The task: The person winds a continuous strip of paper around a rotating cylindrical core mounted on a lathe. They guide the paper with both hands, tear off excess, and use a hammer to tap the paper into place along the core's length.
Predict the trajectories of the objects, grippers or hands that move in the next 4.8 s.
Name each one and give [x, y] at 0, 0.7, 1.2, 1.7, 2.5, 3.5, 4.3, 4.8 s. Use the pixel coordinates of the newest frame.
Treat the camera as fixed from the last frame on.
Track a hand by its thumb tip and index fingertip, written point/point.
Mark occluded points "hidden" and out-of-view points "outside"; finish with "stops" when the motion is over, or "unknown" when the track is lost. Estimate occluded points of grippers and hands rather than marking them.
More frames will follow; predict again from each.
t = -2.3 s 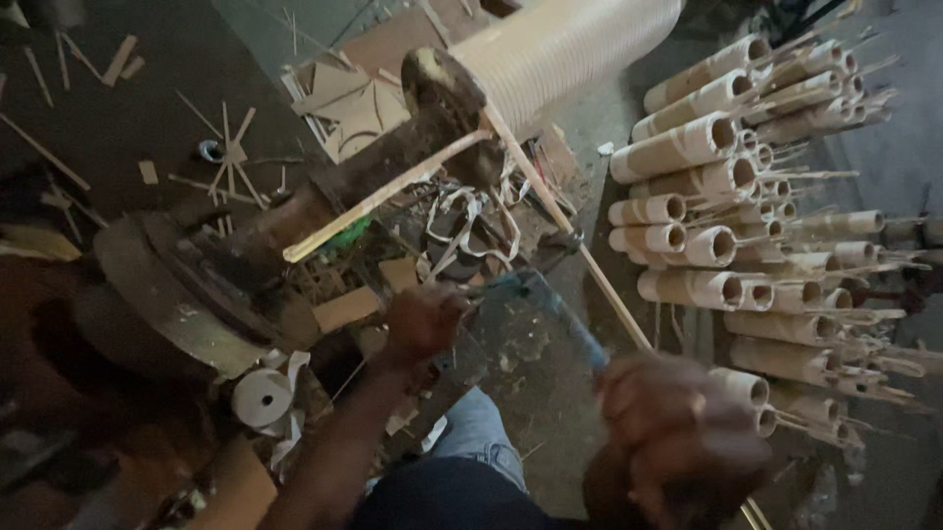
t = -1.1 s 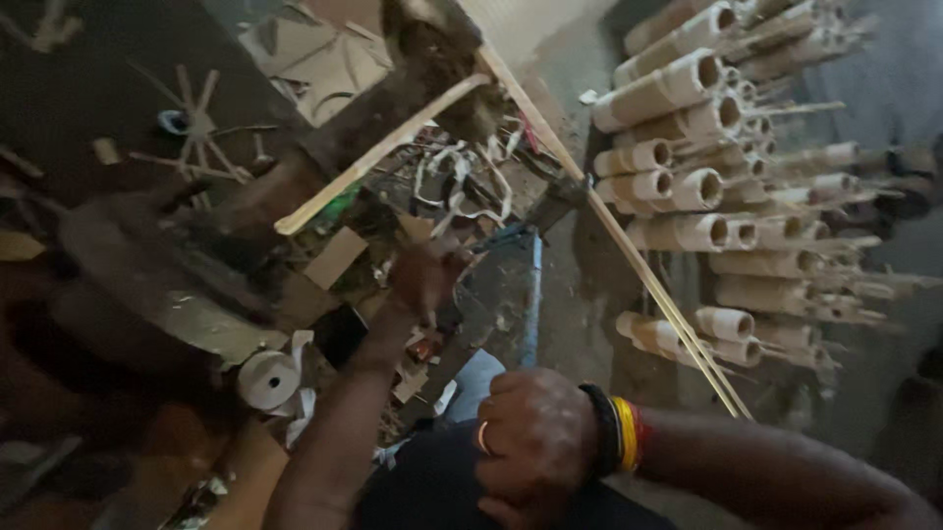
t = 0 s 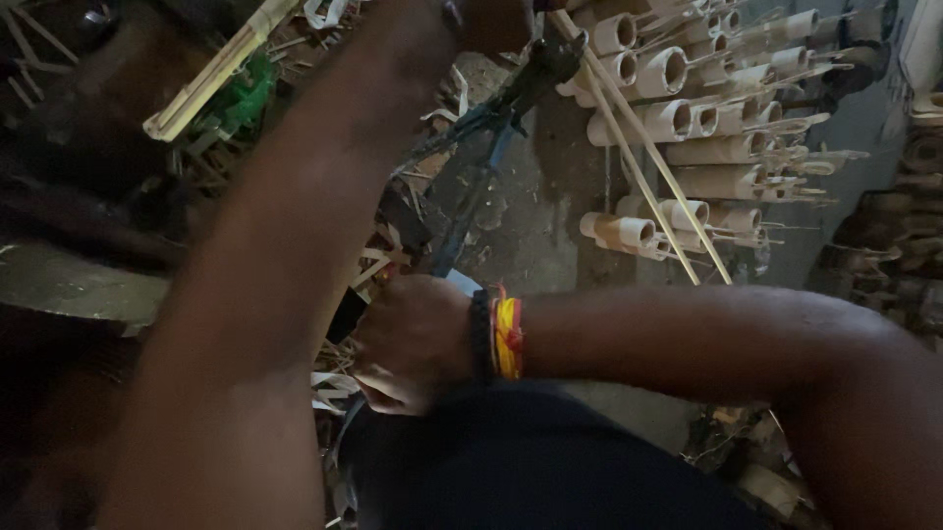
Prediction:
blue-handled bolt cutter: [498, 118] [484, 110] [472, 100] [442, 107] [467, 94] hidden hidden hidden
paper-wrapped strip end of the coil: [561, 18] [555, 6] outside outside outside outside outside outside
right hand: [366, 394]/[417, 367] [345, 323]/[377, 314] [340, 287]/[359, 277] [359, 262]/[367, 254] [517, 112]/[521, 118] outside outside outside

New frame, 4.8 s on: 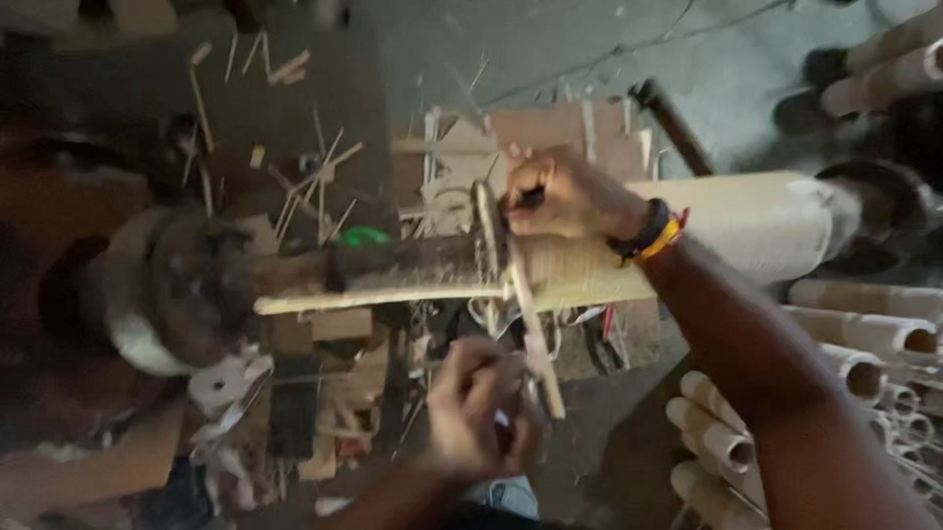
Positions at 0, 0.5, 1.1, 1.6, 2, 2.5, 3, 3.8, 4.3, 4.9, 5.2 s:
paper-wrapped strip end of the coil: [535, 339] [524, 342] [515, 295] [523, 303] [551, 277] [582, 270] [560, 272] [521, 291] [515, 292] [541, 293] [551, 286]
left hand: [528, 382]/[525, 341] [552, 406]/[540, 384] [553, 359]/[553, 340] [492, 427]/[478, 399] [523, 340]/[504, 306] [526, 279]/[527, 250] [525, 239]/[525, 229] [505, 263]/[508, 251] [483, 243]/[480, 244] [391, 435]/[362, 417] [427, 406]/[377, 384]
right hand: [511, 221]/[515, 202] [506, 217]/[504, 209] [505, 226]/[491, 261] [515, 239]/[521, 266] [541, 232]/[537, 250] [567, 200]/[563, 232] [547, 225]/[551, 250] [507, 260]/[487, 273] [528, 250]/[512, 275] [539, 239]/[539, 268] [538, 236]/[541, 266]

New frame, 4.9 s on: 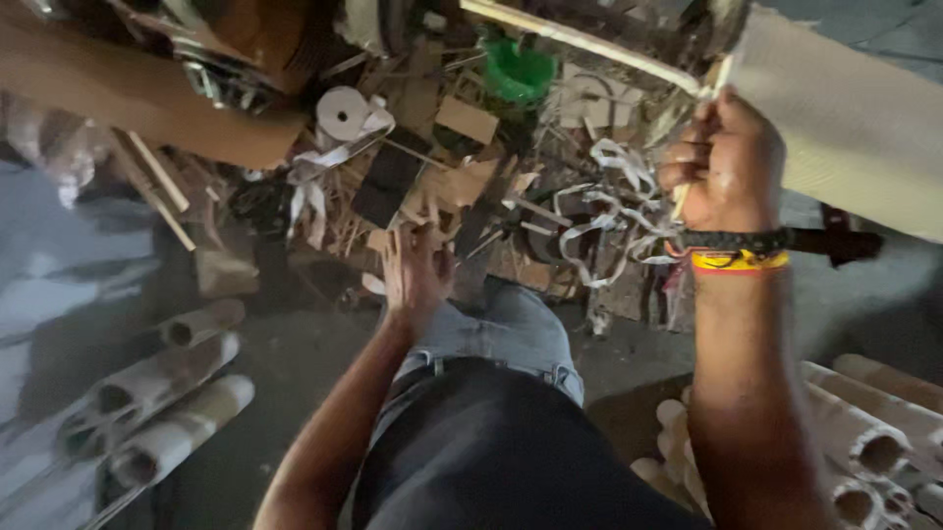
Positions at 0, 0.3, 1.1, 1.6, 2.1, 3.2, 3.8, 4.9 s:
paper-wrapped strip end of the coil: [695, 150] [712, 145] [651, 128] [640, 130] [643, 133] [630, 122] [629, 120] [639, 125]
tangle of white tape scraps: [611, 221] [611, 221] [611, 221] [611, 221] [611, 221] [653, 279] [663, 205] [685, 223]
left hand: [454, 253]/[438, 222] [497, 244]/[466, 198] [634, 155]/[619, 187] [637, 98]/[640, 123] [649, 119]/[639, 160] [632, 110]/[618, 153] [631, 109]/[615, 154] [636, 123]/[622, 168]
right hand: [729, 87]/[713, 117] [733, 80]/[718, 113] [682, 95]/[656, 126] [676, 92]/[645, 128] [622, 241]/[637, 219] [621, 287]/[623, 279] [587, 185]/[593, 172] [644, 227]/[652, 214]

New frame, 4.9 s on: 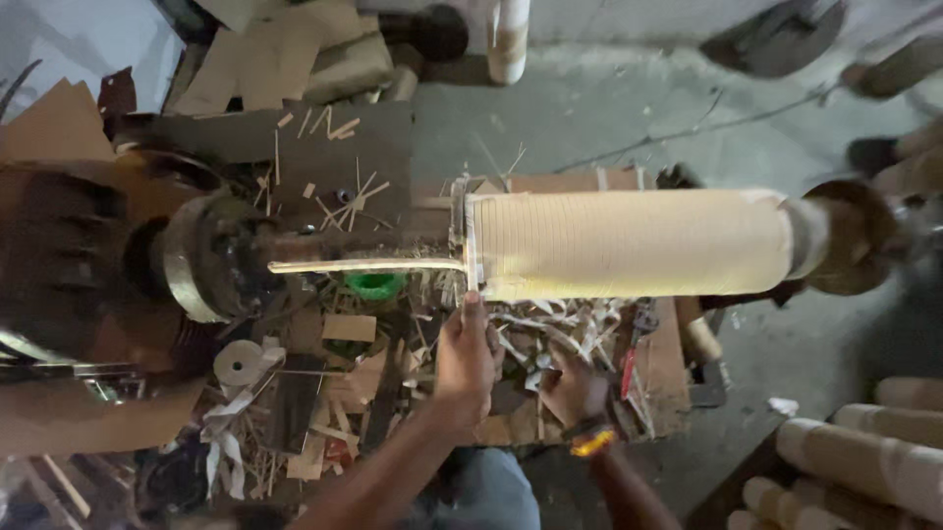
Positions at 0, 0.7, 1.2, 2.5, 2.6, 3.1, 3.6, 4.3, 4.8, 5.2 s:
paper-wrapped strip end of the coil: [473, 297] [500, 279] [500, 246] [485, 298] [486, 312] [473, 320] [456, 341] [461, 349] [441, 340] [429, 334]
left hand: [468, 298]/[477, 333] [498, 275]/[524, 285] [498, 237]/[520, 263] [483, 298]/[504, 323] [483, 308]/[508, 340] [470, 318]/[483, 351] [454, 342]/[456, 378] [452, 350]/[445, 397] [439, 331]/[445, 362] [424, 332]/[383, 368]
right hand: [548, 360]/[552, 345] [416, 164]/[435, 168] [393, 160]/[433, 170] [425, 168]/[464, 187] [431, 170]/[468, 193] [444, 188]/[471, 197] [462, 200]/[489, 213] [478, 215]/[512, 241] [492, 239]/[488, 229] [486, 231]/[515, 267]

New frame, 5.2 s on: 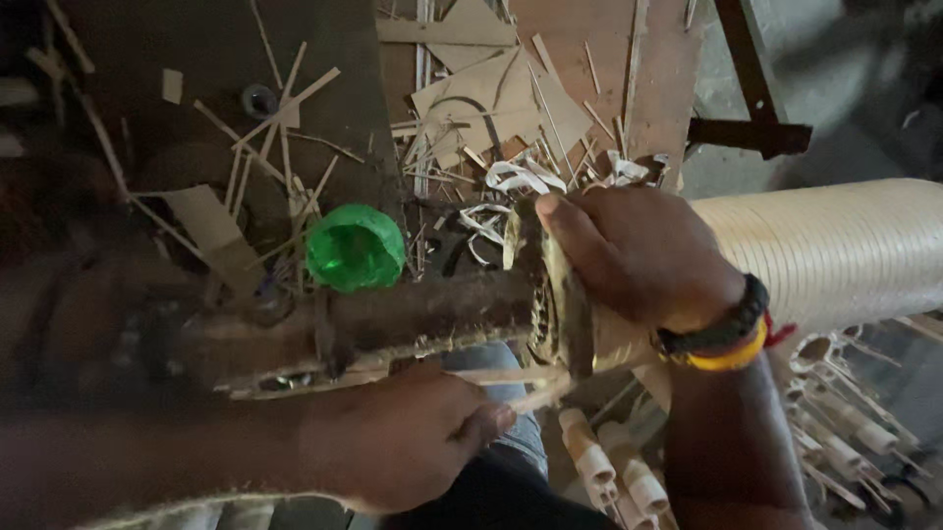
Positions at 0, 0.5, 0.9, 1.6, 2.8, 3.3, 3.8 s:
paper-wrapped strip end of the coil: [508, 408] [489, 399] [471, 326] [462, 283] [441, 277] [448, 301] [427, 275]
left hand: [510, 423]/[455, 462] [486, 417]/[445, 457] [463, 337]/[427, 335] [444, 296]/[429, 271] [416, 301]/[403, 265] [411, 315]/[408, 293] [393, 282]/[371, 285]
right hand: [558, 201]/[585, 240] [541, 215]/[573, 271] [526, 137]/[558, 185] [617, 142]/[629, 128] [593, 264]/[592, 230] [563, 352]/[609, 336] [581, 348]/[611, 339]

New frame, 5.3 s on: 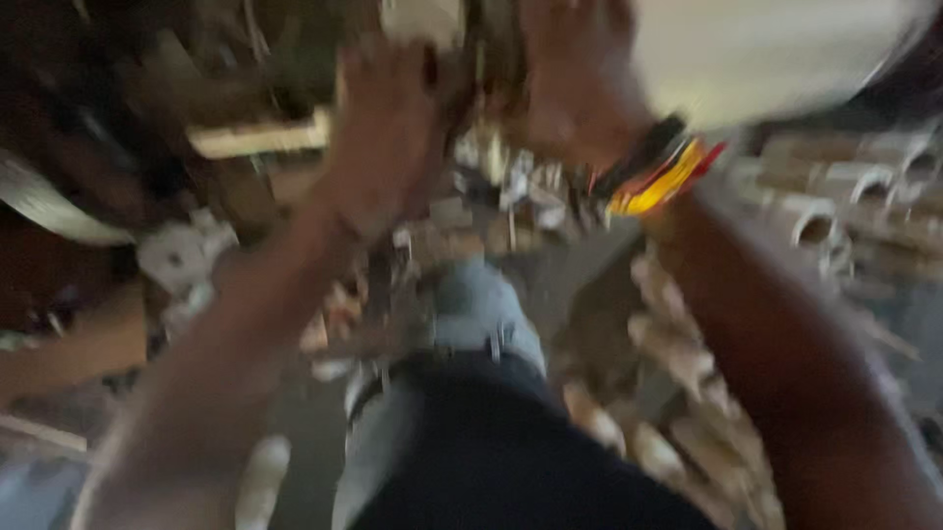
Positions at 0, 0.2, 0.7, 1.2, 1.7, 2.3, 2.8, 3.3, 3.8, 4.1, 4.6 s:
paper-wrapped strip end of the coil: [361, 125] [388, 115] [398, 102] [394, 102] [421, 102] [411, 108] stops
left hand: [462, 112]/[475, 70] [453, 114]/[454, 78] [443, 109]/[440, 88] [451, 103]/[426, 71] [452, 107]/[422, 48] [414, 169]/[386, 115] [325, 348]/[286, 331] [273, 368]/[233, 365] [231, 341]/[191, 334] [228, 351]/[210, 357] [274, 303]/[239, 284]
right hand: [478, 120]/outside [490, 110]/outside [552, 118]/[578, 35] [533, 137]/[559, 85] [579, 119]/[579, 118] [567, 115]/[570, 111] [582, 132]/[594, 81] [523, 267]/[526, 232] [563, 358]/[569, 336] [583, 383]/[591, 362] [570, 387]/[580, 367]

